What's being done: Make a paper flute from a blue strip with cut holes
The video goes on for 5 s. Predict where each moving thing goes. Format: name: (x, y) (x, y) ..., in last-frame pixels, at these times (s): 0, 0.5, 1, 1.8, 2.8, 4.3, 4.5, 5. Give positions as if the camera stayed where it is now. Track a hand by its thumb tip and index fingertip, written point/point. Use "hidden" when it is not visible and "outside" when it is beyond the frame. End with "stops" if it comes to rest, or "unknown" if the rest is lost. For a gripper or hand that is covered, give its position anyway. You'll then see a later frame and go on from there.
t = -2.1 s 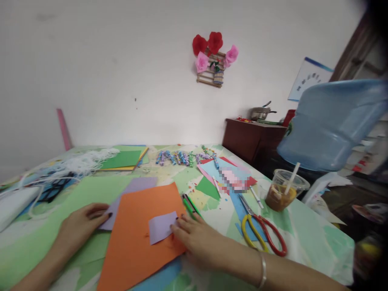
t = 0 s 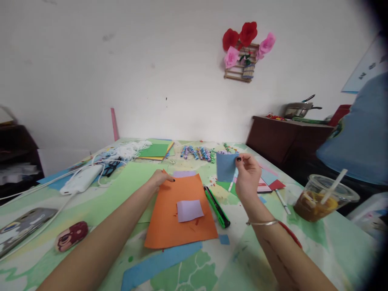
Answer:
orange paper sheet: (181, 210) (175, 207) (163, 204) (153, 202) stops
large lilac paper sheet: (184, 174) (187, 172) (184, 171) (174, 172) stops
wide blue paper strip with circles: (227, 167) (197, 212) (182, 209) (171, 181) (201, 220) (207, 238) (206, 235) (202, 235)
narrow blue paper strip: (161, 262) (161, 262) (161, 262) (161, 262) (159, 270) (135, 224) stops
green utility knife: (216, 207) (216, 207) (215, 198) (225, 197) (238, 188) (212, 191) (208, 186) (193, 184)
left hand: (174, 172)/(173, 171) (179, 173)/(177, 175) (171, 170)/(168, 169) (167, 187)/(165, 192) (174, 260)/(174, 252) (208, 263)/(218, 244) (205, 255)/(213, 242) (206, 250)/(208, 239)
right hand: (236, 159)/(233, 159) (207, 202)/(204, 214) (219, 208)/(215, 189) (224, 196)/(215, 184) (228, 183)/(228, 189) (212, 197)/(216, 197) (213, 191)/(208, 190) (195, 207)/(194, 204)

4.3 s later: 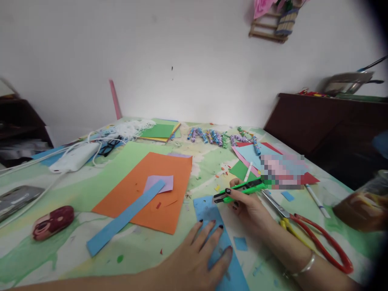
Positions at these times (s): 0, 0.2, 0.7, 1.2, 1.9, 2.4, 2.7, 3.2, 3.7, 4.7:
wide blue paper strip with circles: (218, 241) (217, 237) (211, 236) (211, 239) (211, 241) (212, 242) (214, 244) (214, 243) (213, 242) (215, 247)
green utility knife: (242, 190) (240, 183) (231, 184) (233, 191) (234, 192) (238, 196) (236, 195) (237, 195) (239, 196) (239, 197)
left hand: (219, 274)/(232, 251) (215, 264)/(226, 246) (216, 257)/(220, 244) (209, 254)/(216, 240) (209, 254)/(218, 238) (209, 259)/(217, 239) (210, 263)/(218, 239) (211, 262)/(218, 238) (208, 259)/(217, 239) (191, 207)/(190, 208)
right hand: (228, 191)/(232, 191) (228, 183)/(221, 181) (203, 201)/(203, 196) (207, 209)/(199, 207) stops

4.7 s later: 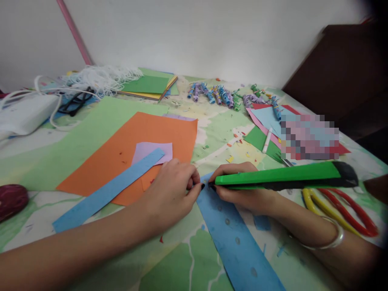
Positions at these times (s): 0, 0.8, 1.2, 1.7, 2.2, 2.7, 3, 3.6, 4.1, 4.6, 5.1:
wide blue paper strip with circles: (233, 232) (240, 230) (240, 230) (241, 231) (246, 231) (239, 223) (235, 223) (235, 223) (226, 202) stops
green utility knife: (284, 177) (284, 178) (282, 179) (282, 176) (287, 182) (284, 186) (284, 185) (285, 188) (289, 200) (282, 187) (281, 186)
left hand: (199, 184)/(197, 185) (196, 183)/(205, 174) (194, 183)/(205, 183) (193, 184)/(205, 183) (192, 189)/(201, 192) (193, 188)/(200, 180) (197, 186)/(197, 182) (197, 186)/(197, 181) (190, 187)/(182, 194) (192, 191)/(183, 195) (192, 191)/(183, 194)
right hand: (219, 188)/(210, 186) (218, 197)/(209, 195) (218, 197)/(208, 196) (218, 197)/(209, 195) (218, 199)/(221, 207) (215, 205)/(207, 206) (215, 201)/(210, 202) (217, 202)/(216, 206) (217, 212)/(208, 212) (215, 207)/(212, 211) (216, 207)/(213, 211)

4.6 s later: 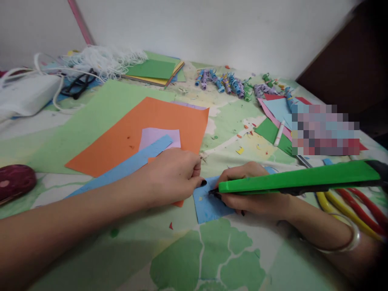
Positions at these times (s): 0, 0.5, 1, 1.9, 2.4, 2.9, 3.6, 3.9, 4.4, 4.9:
wide blue paper strip with circles: (235, 192) (235, 192) (222, 168) (221, 168) (220, 167) (221, 167) (215, 170) (213, 170) stops
green utility knife: (302, 179) (301, 178) (308, 198) (294, 165) (299, 167) (299, 166) (310, 164) (314, 173) (314, 177) (317, 175)
left hand: (201, 180)/(191, 184) (200, 180)/(191, 183) (196, 190)/(186, 197) (205, 180)/(212, 169) (206, 182)/(211, 172) (205, 182)/(210, 173) (220, 203)/(198, 186) (224, 206)/(228, 175) (220, 206)/(227, 177) (219, 204)/(225, 178)
right hand: (225, 197)/(222, 201) (226, 197)/(222, 201) (226, 195)/(221, 197) (229, 191)/(221, 191) (229, 190)/(222, 191) (231, 190)/(223, 191) (235, 186)/(234, 186) (239, 193)/(232, 195) stops

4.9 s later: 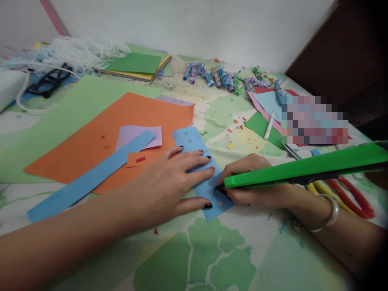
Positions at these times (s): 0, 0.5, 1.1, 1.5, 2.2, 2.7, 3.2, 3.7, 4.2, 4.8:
wide blue paper strip with circles: (200, 168) (190, 172) (189, 173) (181, 177) (177, 179) (173, 189) (173, 189) (174, 202) stops
green utility knife: (304, 167) (297, 164) (306, 166) (308, 169) (309, 176) (305, 169) (310, 167) (307, 166) (303, 171) (305, 174)
left hand: (209, 203)/(215, 175) (212, 208)/(214, 173) (211, 207)/(213, 171) (210, 203)/(208, 174) (212, 204)/(203, 177) (205, 206)/(192, 191) (204, 206)/(191, 189) (210, 206)/(200, 178) (209, 201)/(208, 172) (207, 203)/(207, 170)
right hand: (230, 189)/(223, 193) (232, 194)/(223, 194) (230, 191)/(224, 193) (231, 190)/(224, 194) (231, 192)/(222, 194) (231, 191)/(222, 192) (232, 191)/(224, 193) (227, 184)/(224, 186) (224, 185)/(221, 189) (227, 184)/(222, 188)

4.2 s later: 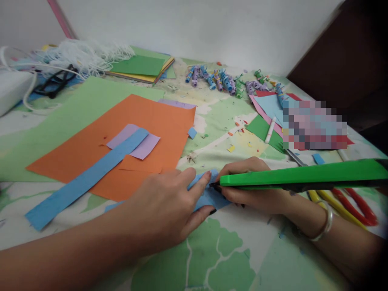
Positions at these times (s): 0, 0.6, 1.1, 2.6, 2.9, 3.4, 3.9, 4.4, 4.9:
wide blue paper strip with circles: (175, 204) (176, 204) (202, 189) (176, 233) (176, 233) (178, 234) (205, 229) (223, 226) (223, 228)
green utility knife: (303, 176) (306, 180) (308, 184) (297, 164) (301, 167) (302, 168) (295, 172) (294, 162) (297, 163)
left hand: (208, 204)/(209, 175) (207, 206)/(207, 173) (207, 202)/(202, 182) (199, 190)/(208, 185) (199, 191)/(208, 185) (199, 191)/(207, 186) (200, 184)/(211, 171) (199, 178)/(202, 173) (201, 178)/(202, 173)
right hand: (224, 188)/(221, 193) (227, 187)/(222, 192) (222, 185)/(216, 187) (221, 178)/(220, 180) (223, 177)/(221, 181) (222, 179)/(222, 182) (221, 180)/(219, 182) (222, 180)/(222, 185) (223, 180)/(223, 185)

